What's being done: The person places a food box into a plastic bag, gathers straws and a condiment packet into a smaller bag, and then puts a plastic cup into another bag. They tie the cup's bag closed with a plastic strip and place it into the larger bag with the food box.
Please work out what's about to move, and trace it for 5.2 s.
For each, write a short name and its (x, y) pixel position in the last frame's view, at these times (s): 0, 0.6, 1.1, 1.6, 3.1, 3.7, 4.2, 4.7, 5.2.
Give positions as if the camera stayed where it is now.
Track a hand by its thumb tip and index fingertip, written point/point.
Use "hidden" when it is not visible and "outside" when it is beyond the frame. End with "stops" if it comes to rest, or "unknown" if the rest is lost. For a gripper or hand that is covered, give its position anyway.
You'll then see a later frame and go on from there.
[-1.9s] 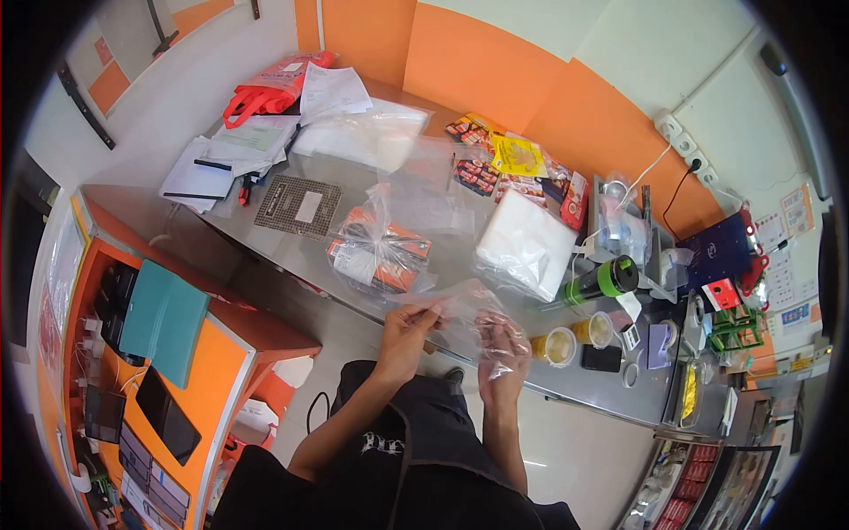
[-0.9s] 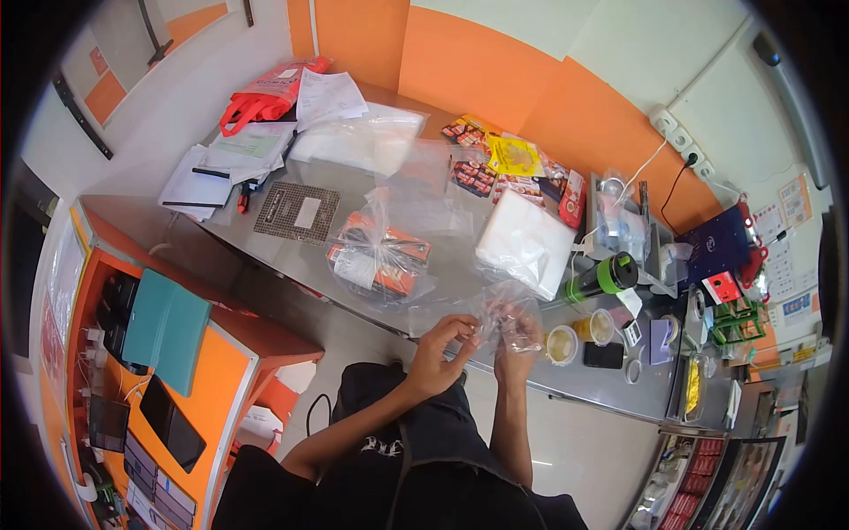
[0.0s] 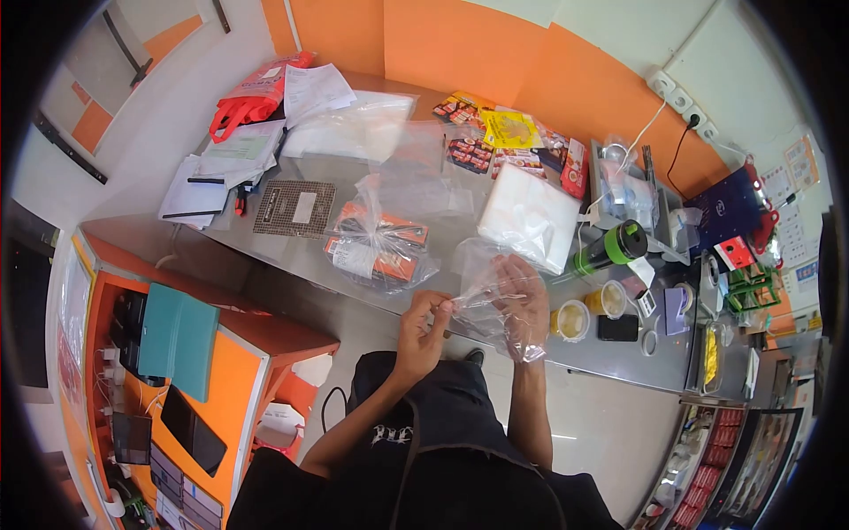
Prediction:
clear plastic cup bag: (499, 298) (512, 304) (499, 305) (503, 304) (553, 312) (552, 301) (522, 325) (523, 301) (524, 304)
lidded plastic cup of iced tea: (569, 321) (569, 321) (569, 321) (569, 321) (569, 321) (590, 312) (555, 298) (521, 309) (521, 314)
left hand: (449, 305)/(452, 308) (460, 300)/(460, 305) (442, 287)/(447, 289) (486, 320)/(480, 286) (536, 311)/(535, 301) (536, 293)/(532, 282) (515, 299)/(520, 297) (513, 281)/(515, 272) (516, 282)/(515, 268)
right hand: (512, 279)/(510, 256) (555, 273)/(524, 243) (532, 305)/(519, 254) (476, 306)/(481, 274) (533, 355)/(526, 339) (588, 325)/(607, 286) (567, 314)/(562, 264) (521, 329)/(524, 281) (526, 336)/(518, 300)

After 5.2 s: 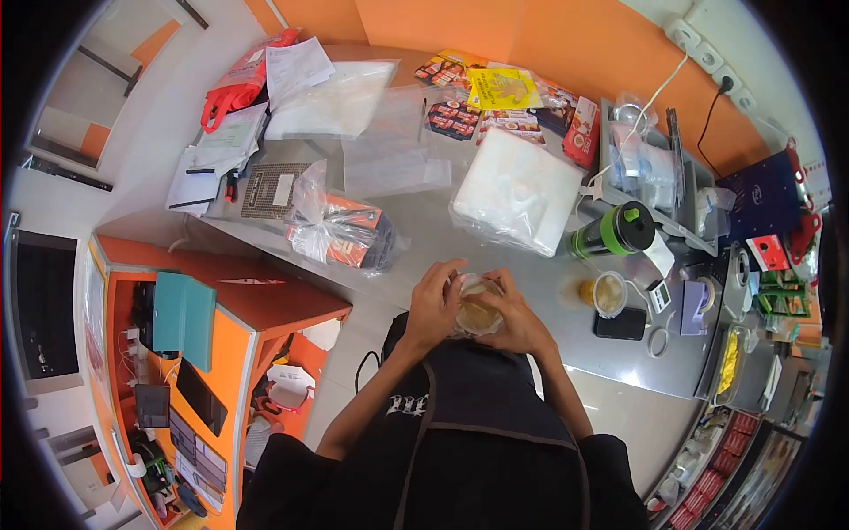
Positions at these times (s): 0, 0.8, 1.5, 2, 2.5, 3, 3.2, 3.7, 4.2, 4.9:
clear plastic cup bag: (474, 302) (478, 270) (484, 269) (460, 271) (466, 265) (477, 266) (474, 270) (476, 268) (482, 265) (462, 270)
lidded plastic cup of iced tea: (478, 310) (494, 274) (484, 269) (463, 275) (462, 267) (473, 268) (469, 272) (469, 276) (466, 281) (462, 270)
left hand: (463, 277)/(462, 261) (489, 297)/(477, 279) (479, 298)/(476, 281) (441, 282)/(435, 268) (423, 274)/(409, 250) (436, 270)/(449, 271) (443, 285)/(411, 266) (444, 267)/(442, 255) (462, 273)/(454, 257) (447, 311)/(434, 266)
right hand: (477, 336)/(467, 297) (483, 291)/(519, 254) (482, 270)/(508, 255) (483, 270)/(488, 267) (485, 278)/(486, 254) (492, 279)/(497, 260) (484, 276)/(487, 267) (514, 256)/(521, 261) (534, 234)/(538, 220) (479, 283)/(475, 259)

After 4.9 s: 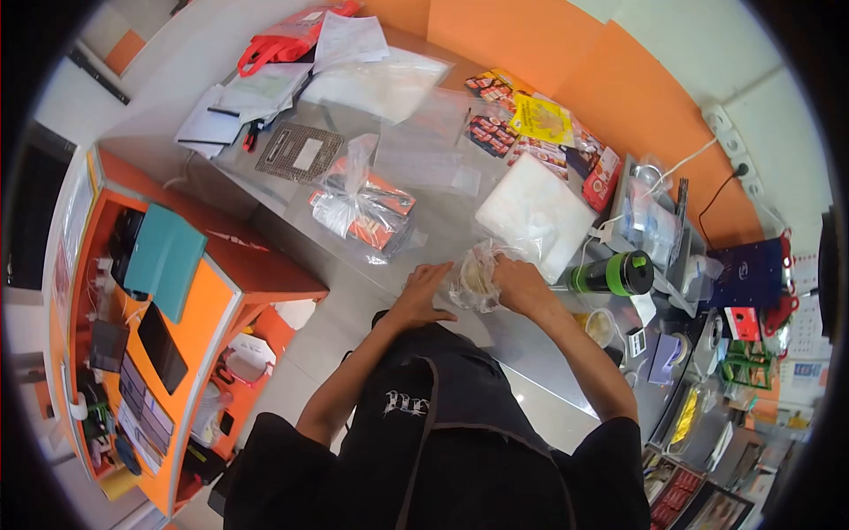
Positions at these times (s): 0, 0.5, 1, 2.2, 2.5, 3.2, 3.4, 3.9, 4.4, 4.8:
clear plastic cup bag: (478, 277) (483, 280) (509, 270) (492, 295) (467, 269) (480, 275) (486, 275) (509, 282) (505, 281) (501, 280)
lidded plastic cup of iced tea: (476, 277) (479, 280) (490, 281) (490, 289) hidden hidden hidden hidden hidden hidden
lidded plastic cup of iced tea: (596, 327) (596, 327) (596, 327) (576, 306) (494, 291) (495, 296) (492, 299) (498, 289) stops
left hand: (452, 313)/(450, 266) (459, 299)/(462, 262) (510, 302)/(500, 253) (469, 306)/(471, 280) (457, 298)/(457, 276) (462, 276)/(473, 267) (468, 273)/(478, 251) (498, 279)/(498, 252) (510, 284)/(513, 245) (516, 316)/(522, 256)
right hand: (493, 292)/(493, 269) (485, 311)/(489, 255) (511, 304)/(511, 275) (582, 330)/(627, 277) (518, 314)/(519, 240) (495, 329)/(495, 262) (500, 327)/(489, 270) (501, 324)/(506, 255) (523, 306)/(527, 272) (517, 289)/(515, 275)

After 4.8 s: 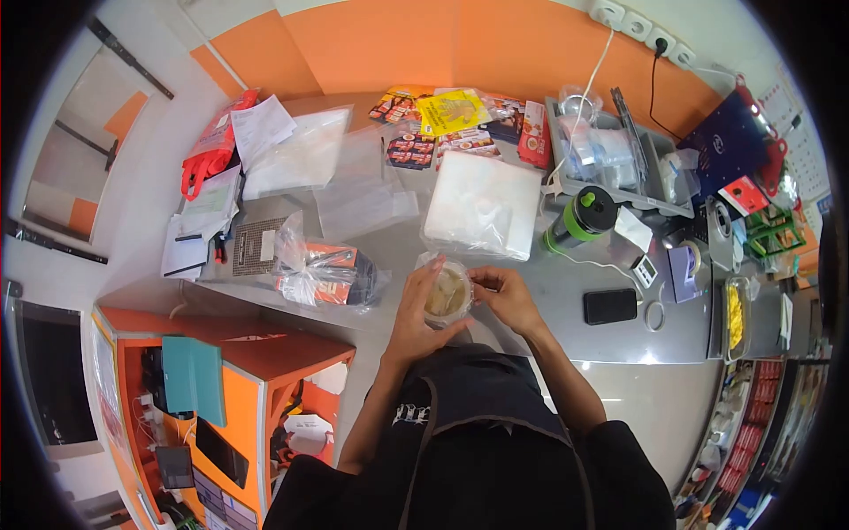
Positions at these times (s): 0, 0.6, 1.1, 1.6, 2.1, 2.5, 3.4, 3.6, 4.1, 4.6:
left hand: (468, 315)/(441, 261) (472, 311)/(443, 256) (467, 311)/(446, 256) (463, 307)/(443, 256) (447, 289)/(439, 264) (438, 275)/(429, 252) (430, 259)/(441, 261) (417, 250)/(440, 260) (422, 254)/(444, 274) (429, 245)/(447, 257)
right hand: (472, 287)/(466, 274) (474, 280)/(473, 271) (479, 280)/(474, 270) (482, 282)/(469, 266) (485, 261)/(477, 249) (494, 278)/(488, 262) (476, 279)/(466, 246) (478, 247)/(467, 229) (467, 252)/(448, 249) (463, 262)/(448, 242)

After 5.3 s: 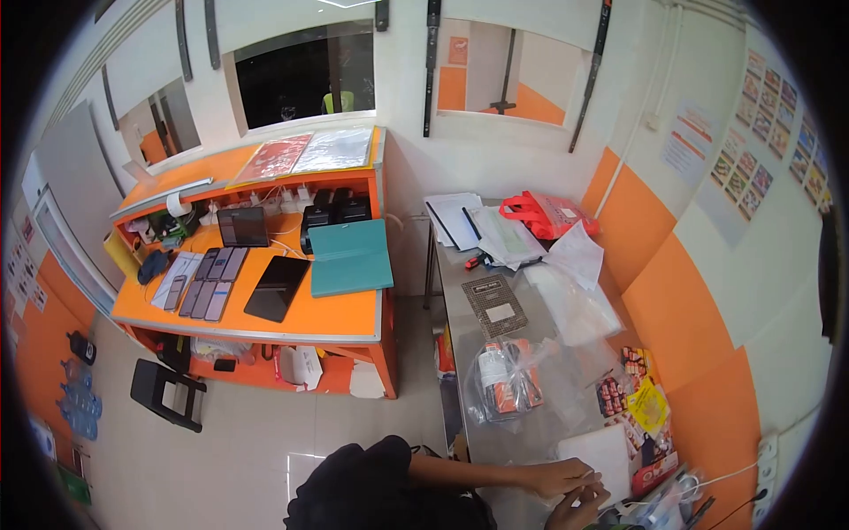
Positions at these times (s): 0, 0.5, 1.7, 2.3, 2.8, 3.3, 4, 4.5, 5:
clear plastic cup bag: hidden hidden (567, 486) (564, 485) (566, 484) (564, 487) (568, 492) (578, 502) (571, 485)
lidded plastic cup of iced tea: hidden hidden (562, 489) (557, 491) (559, 490) (556, 493) (562, 498) (572, 507) (570, 487)
left hand: (600, 478)/(585, 496) (606, 466)/(596, 479) (572, 467)/(581, 452) (565, 471)/(566, 465) (567, 468)/(565, 465) (568, 473)/(569, 468) (568, 479)/(575, 467) (571, 497)/(582, 489) (533, 363)/(542, 343)
right hand: (577, 483)/(594, 484) (596, 484)/(590, 483) (595, 495)/(595, 492) (583, 485)/(590, 478) (582, 485)/(593, 477) (584, 490)/(593, 483) (581, 492)/(591, 481) (574, 493)/(606, 475) (579, 477)/(595, 458)

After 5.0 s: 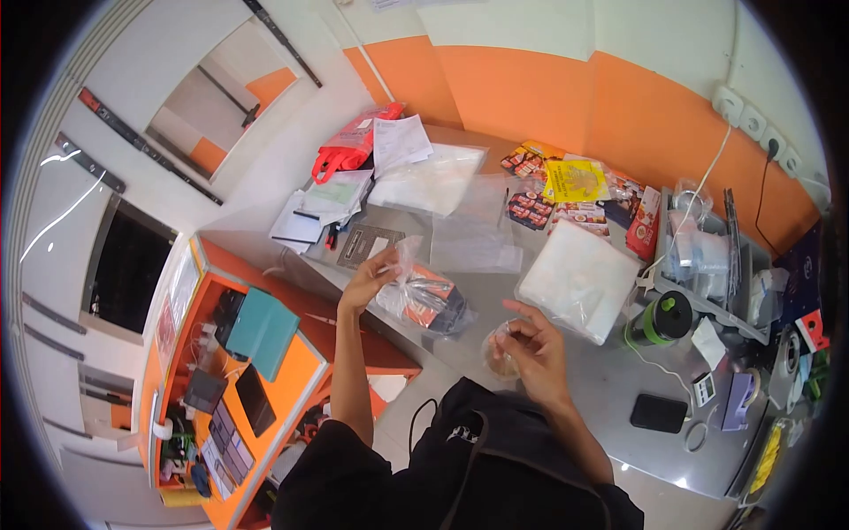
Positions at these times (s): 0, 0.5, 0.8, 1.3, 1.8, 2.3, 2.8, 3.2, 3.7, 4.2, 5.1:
clear plastic cup bag: (504, 350) (442, 319) (424, 301) (436, 304) (438, 305) (435, 305) (436, 305) (429, 303) (428, 299) (408, 297) (425, 304)
lidded plastic cup of iced tea: (504, 352) (439, 324) (439, 318) (438, 308) (440, 311) (436, 312) (437, 312) (429, 310) stops
orange food box in a clear plastic bag: (422, 297) (423, 297) (423, 305) (410, 310) (407, 311) (407, 308) (412, 309) (411, 308) (413, 310) (402, 310) (394, 299)
left hand: (400, 273)/(396, 249) (399, 272)/(398, 261) (404, 277)/(405, 273) (392, 296)/(399, 280) (386, 298)/(398, 287) (389, 292)/(397, 283) (394, 286)/(401, 275) (395, 297)/(403, 285) (394, 300)/(400, 294) (388, 272)/(394, 289) (402, 296)/(405, 293)
right hand: (502, 337)/(504, 303) (443, 299)/(465, 271) (399, 293)/(426, 259) (400, 291)/(418, 263) (401, 298)/(416, 271) (393, 298)/(414, 266) (401, 298)/(425, 263) (389, 296)/(401, 263) (387, 299)/(404, 265) (402, 291)/(418, 260) (401, 307)/(408, 250)

